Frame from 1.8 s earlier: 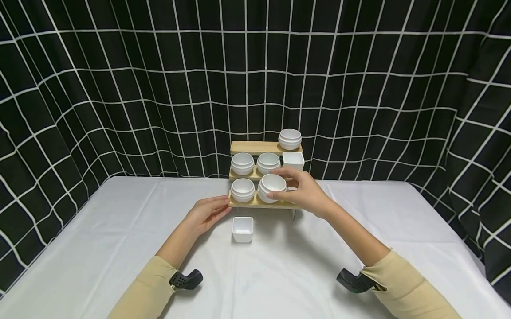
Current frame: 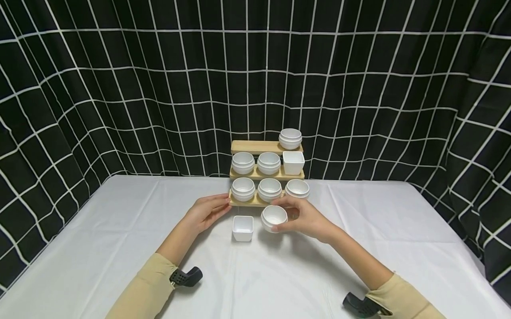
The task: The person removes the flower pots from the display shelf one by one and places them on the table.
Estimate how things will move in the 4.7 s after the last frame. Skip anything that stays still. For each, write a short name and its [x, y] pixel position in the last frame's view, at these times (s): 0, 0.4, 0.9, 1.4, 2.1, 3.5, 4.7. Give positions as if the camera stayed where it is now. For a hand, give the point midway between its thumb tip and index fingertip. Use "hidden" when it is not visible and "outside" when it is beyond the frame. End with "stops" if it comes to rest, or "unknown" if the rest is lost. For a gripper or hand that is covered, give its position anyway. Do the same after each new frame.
round white flower pot: [275, 219] [274, 224] [273, 229] stops
right hand: [281, 212] [281, 217] [281, 221] [281, 223] [281, 222] [287, 211] [302, 194]

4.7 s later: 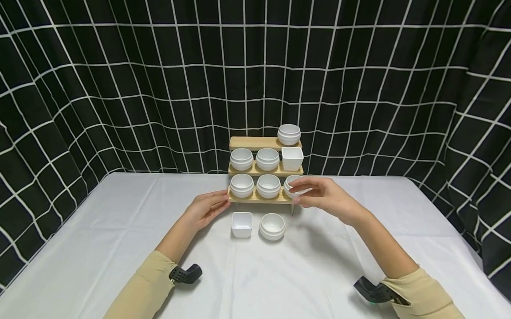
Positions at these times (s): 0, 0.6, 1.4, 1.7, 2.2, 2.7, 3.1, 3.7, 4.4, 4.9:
right hand: [301, 191] [303, 184] [305, 168] [306, 161] [305, 151] [306, 145] [306, 137] [308, 132] [303, 127] [302, 127]

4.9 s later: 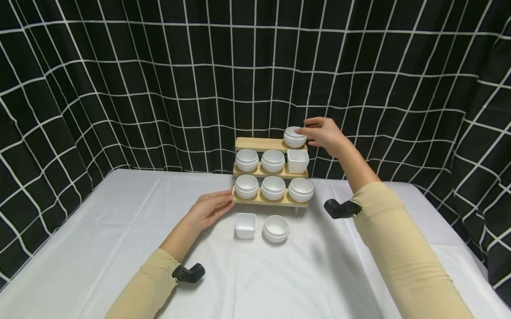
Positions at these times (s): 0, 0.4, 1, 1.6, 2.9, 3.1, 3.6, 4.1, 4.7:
round white flower pot: [295, 136] [295, 136] [295, 137] [295, 136] [301, 132] [303, 132] [306, 134] [309, 138] [307, 143]
right hand: [308, 129] [306, 133] [304, 135] [302, 136] [308, 131] [309, 131] [312, 133] [315, 137] [313, 143]

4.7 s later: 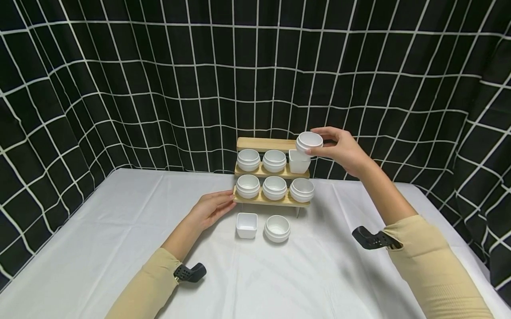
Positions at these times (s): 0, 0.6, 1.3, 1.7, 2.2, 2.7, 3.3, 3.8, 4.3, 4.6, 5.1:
round white flower pot: [309, 144] [307, 153] [311, 165] [314, 176] [317, 186] [317, 195] [316, 205] [314, 212] [312, 218] [312, 220] [311, 226]
right hand: [315, 143] [313, 152] [316, 163] [318, 172] [322, 181] [321, 191] [321, 198] [320, 205] [319, 211] [318, 213] [316, 218]

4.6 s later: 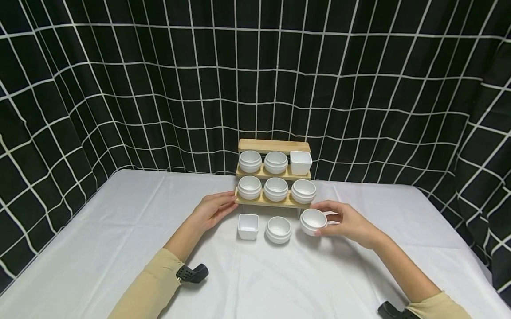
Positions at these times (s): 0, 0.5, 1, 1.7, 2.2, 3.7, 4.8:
round white flower pot: [313, 222] [312, 227] [311, 231] stops

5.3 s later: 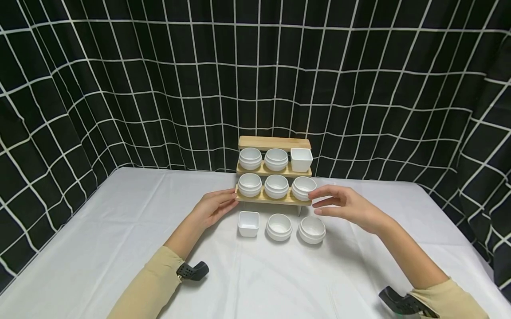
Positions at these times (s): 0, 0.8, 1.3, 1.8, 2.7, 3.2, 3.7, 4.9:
right hand: [318, 199] [316, 191] [312, 182] [305, 175] [292, 159] [286, 153] [279, 151] [262, 149]

